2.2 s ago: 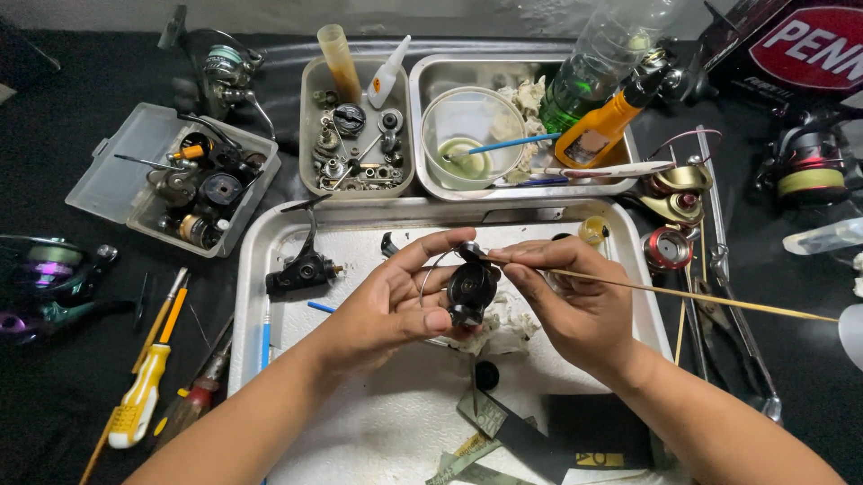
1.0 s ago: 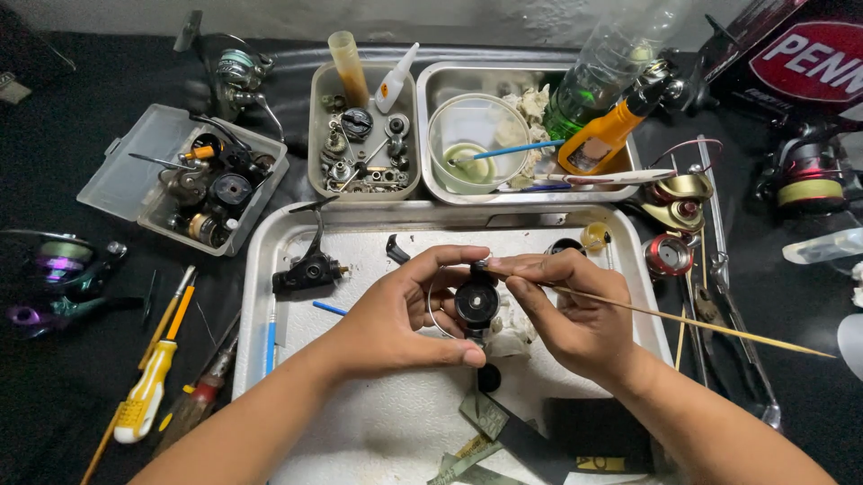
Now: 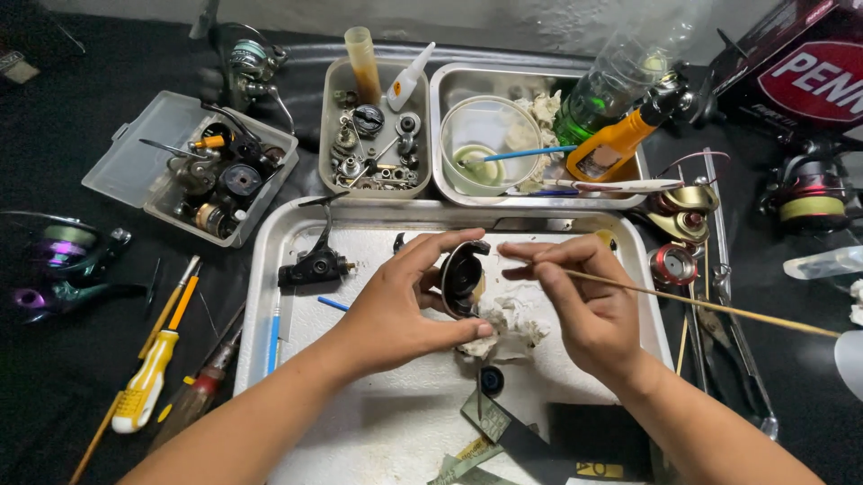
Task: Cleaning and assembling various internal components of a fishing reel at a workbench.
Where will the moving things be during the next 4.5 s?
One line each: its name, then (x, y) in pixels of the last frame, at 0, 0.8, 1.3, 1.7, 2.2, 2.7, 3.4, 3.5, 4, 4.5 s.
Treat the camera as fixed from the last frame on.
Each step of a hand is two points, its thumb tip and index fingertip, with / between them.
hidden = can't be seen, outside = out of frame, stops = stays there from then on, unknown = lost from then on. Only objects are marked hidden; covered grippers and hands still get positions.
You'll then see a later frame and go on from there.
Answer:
black reel rotor with wire bail: (462, 279) (466, 280) (475, 288) (466, 283) (471, 285) (470, 285) (475, 290) (475, 291) (478, 274) (477, 276)
long bamboo skewer: (674, 296) (595, 193) (640, 214) (606, 221) (637, 207) (720, 260) (713, 306) (711, 287) (716, 265) (709, 272)
left hand: (488, 331)/(486, 234) (478, 300)/(476, 242) (458, 280)/(478, 235) (482, 296)/(460, 268) (477, 296)/(481, 252) (463, 283)/(479, 245) (455, 275)/(483, 254) (455, 274)/(482, 253) (484, 309)/(484, 246) (487, 302)/(489, 256)
right hand: (547, 270)/(542, 267) (504, 284)/(492, 274) (519, 276)/(504, 262) (505, 284)/(498, 270) (520, 265)/(506, 256) (603, 241)/(551, 248) (546, 259)/(545, 242) (558, 253)/(557, 234) (562, 249)/(560, 226) (558, 260)/(558, 236)

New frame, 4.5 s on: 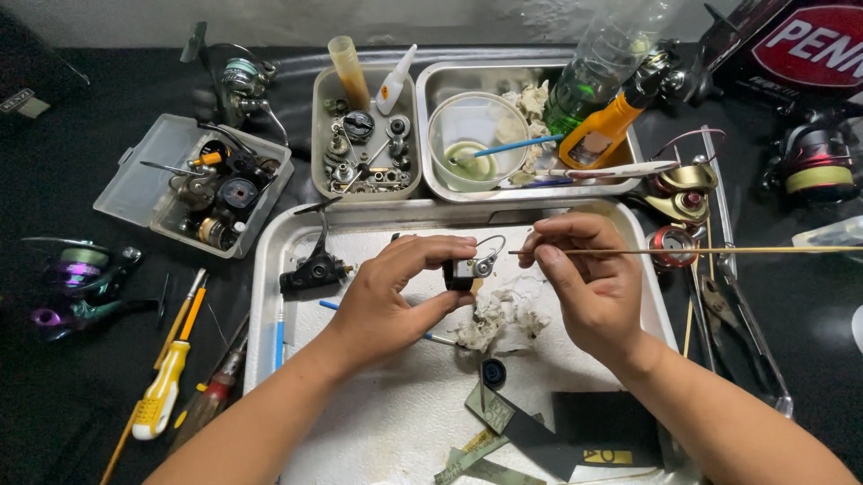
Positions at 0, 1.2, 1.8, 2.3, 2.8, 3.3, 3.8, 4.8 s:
black reel rotor with wire bail: (462, 271) (459, 270) (415, 225) (428, 244) (439, 263) stops
long bamboo skewer: (688, 251) (556, 238) (494, 344) (439, 438) stops
crumpled stained white tissue: (503, 317) (503, 317) (503, 317) (503, 317) (502, 321) (503, 319) (501, 318) (452, 315)
left hand: (475, 296)/(473, 250) (476, 292)/(472, 245) (434, 246)/(422, 201) (443, 265)/(436, 218) (453, 277)/(457, 241) (455, 279)/(462, 244) (453, 279)/(459, 243) (458, 276)/(454, 253)
right hand: (544, 249)/(542, 226) (505, 240)/(480, 231) (536, 340)/(502, 331) (549, 318)/(535, 310) (549, 297)/(543, 296) (544, 302)/(534, 295) (542, 299)/(531, 282) (479, 268)/(467, 264)

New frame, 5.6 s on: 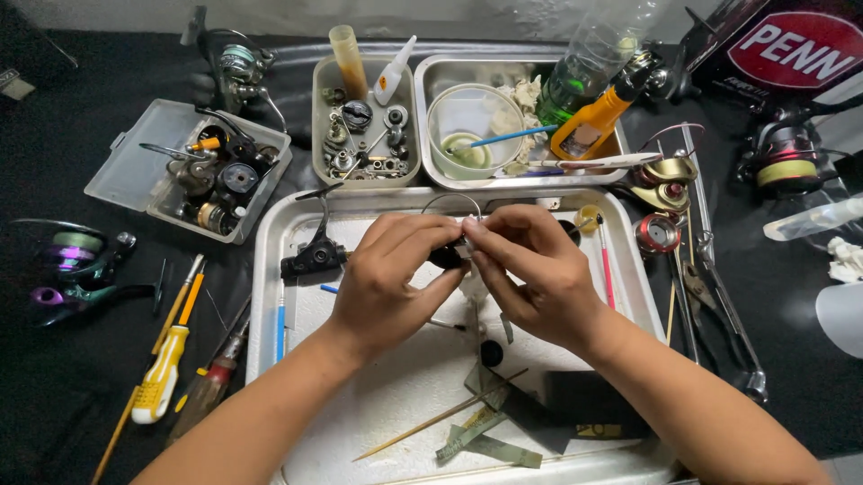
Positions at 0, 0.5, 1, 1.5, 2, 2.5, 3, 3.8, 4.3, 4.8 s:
black reel rotor with wire bail: (450, 251) (452, 251) (464, 254) (467, 251) (461, 250) (461, 253) (454, 259) (460, 252) (466, 248) (471, 248)
crumpled stained white tissue: (475, 283) (480, 283) (486, 299) (485, 299) (487, 288) (482, 291) (482, 294) (482, 291) (472, 292) (475, 286)
left hand: (464, 257)/(462, 233) (462, 259)/(467, 232) (463, 248)/(469, 242) (474, 251)/(474, 243) (465, 252)/(460, 245) (467, 258)/(459, 250) (473, 278)/(458, 246) (468, 254)/(464, 246) (469, 244)/(468, 247) (467, 244)/(471, 252)
right hand: (480, 243)/(465, 231) (488, 237)/(476, 236) (482, 249)/(484, 243) (480, 249)/(474, 240) (483, 254)/(487, 233) (482, 252)/(469, 230) (491, 248)/(476, 238) (489, 248)/(486, 246) (486, 260)/(481, 250) (502, 258)/(500, 248)

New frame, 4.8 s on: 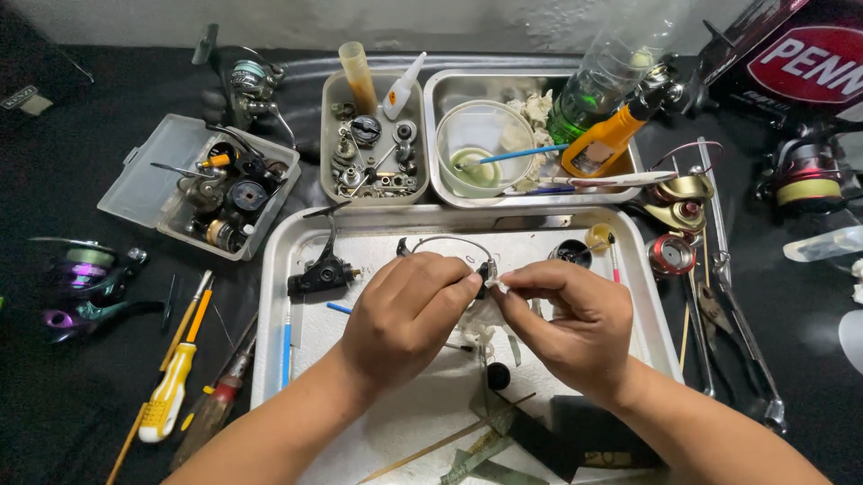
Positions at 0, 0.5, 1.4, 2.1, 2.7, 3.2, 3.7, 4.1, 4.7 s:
black reel rotor with wire bail: (476, 279) (473, 277) (479, 285) (483, 284) (466, 286) (473, 286) (463, 276) (454, 268) (473, 275)
crumpled stained white tissue: (480, 315) (475, 317) (489, 330) (492, 333) (492, 341) (492, 319) (493, 316) (481, 308) (512, 308)
left hand: (472, 275)/(476, 284) (468, 274)/(468, 282) (476, 284)/(480, 288) (483, 288)/(479, 290) (480, 301)/(465, 284) (487, 293)/(489, 281) (471, 277)/(476, 255) (465, 268)/(469, 232) (491, 298)/(527, 298)
right hand: (508, 287)/(506, 278) (491, 272)/(481, 276) (497, 290)/(496, 267) (495, 293)/(488, 271) (490, 294)/(481, 277) (496, 285)/(495, 275) (498, 280)/(476, 281) (481, 305)/(472, 311) (504, 262)/(519, 240)

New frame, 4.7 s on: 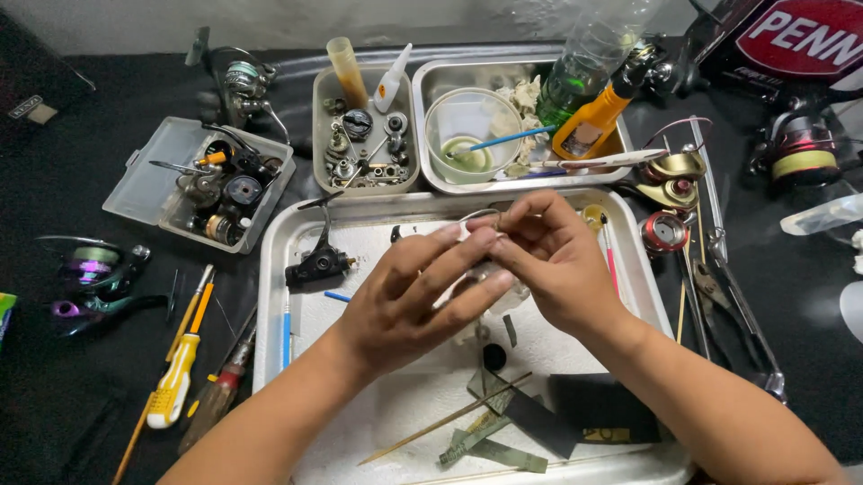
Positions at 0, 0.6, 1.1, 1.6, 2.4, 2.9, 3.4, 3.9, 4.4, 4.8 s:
black reel rotor with wire bail: (461, 253) (453, 249) (448, 244) (448, 247) (442, 236) (464, 264) (468, 271) (477, 276) (469, 272) (454, 253)
crumpled stained white tissue: (502, 286) (497, 279) (490, 277) (488, 273) (491, 261) (496, 266) (495, 272) (494, 266) (491, 264) (482, 272)
left hand: (477, 273)/(510, 270) (473, 271)/(465, 218) (458, 263)/(454, 203) (459, 265)/(459, 210) (466, 257)/(443, 199) (482, 283)/(473, 217) (468, 271)/(473, 218) (467, 267)/(481, 231) (472, 274)/(477, 224) (469, 275)/(458, 215)
right hand: (493, 241)/(507, 219) (495, 238)/(495, 215) (472, 255)/(470, 214) (481, 256)/(477, 232) (486, 242)/(492, 205) (490, 236)/(480, 224) (488, 232)/(475, 226) (494, 229)/(477, 222) (490, 232)/(474, 221) (484, 233)/(469, 217)

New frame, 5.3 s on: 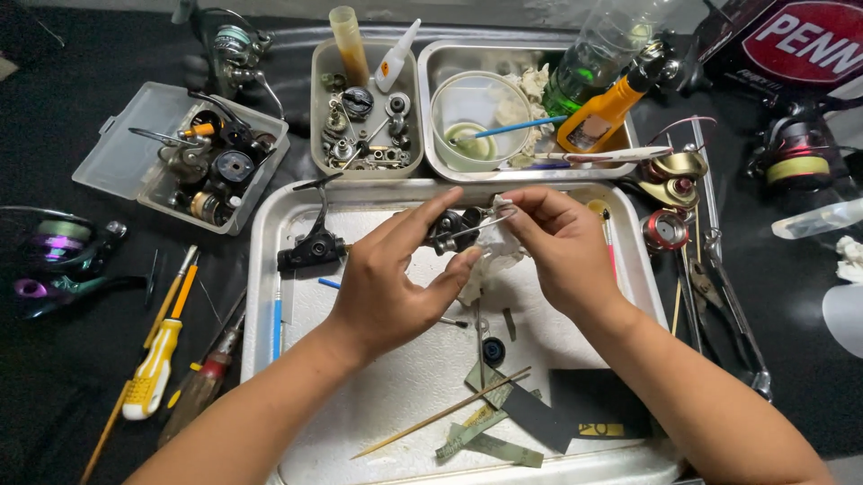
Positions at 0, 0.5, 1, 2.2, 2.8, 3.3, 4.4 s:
black reel rotor with wire bail: (456, 228) (457, 233) (444, 224) (451, 234) (463, 243) (464, 241) (450, 226)
crumpled stained white tissue: (491, 251) (487, 257) (485, 265) (478, 267) (475, 280) (493, 277) (528, 277)
left hand: (473, 251)/(462, 183) (475, 256)/(465, 190) (464, 240)/(451, 184) (444, 252)/(446, 186) (437, 248)/(456, 188) (474, 265)/(465, 210) (464, 247)/(457, 191)
right hand: (506, 210)/(501, 198) (492, 228)/(493, 210) (496, 229)/(493, 213) (491, 235)/(486, 235) (483, 242)/(479, 246) (497, 233)/(491, 237) (495, 225)/(488, 217)

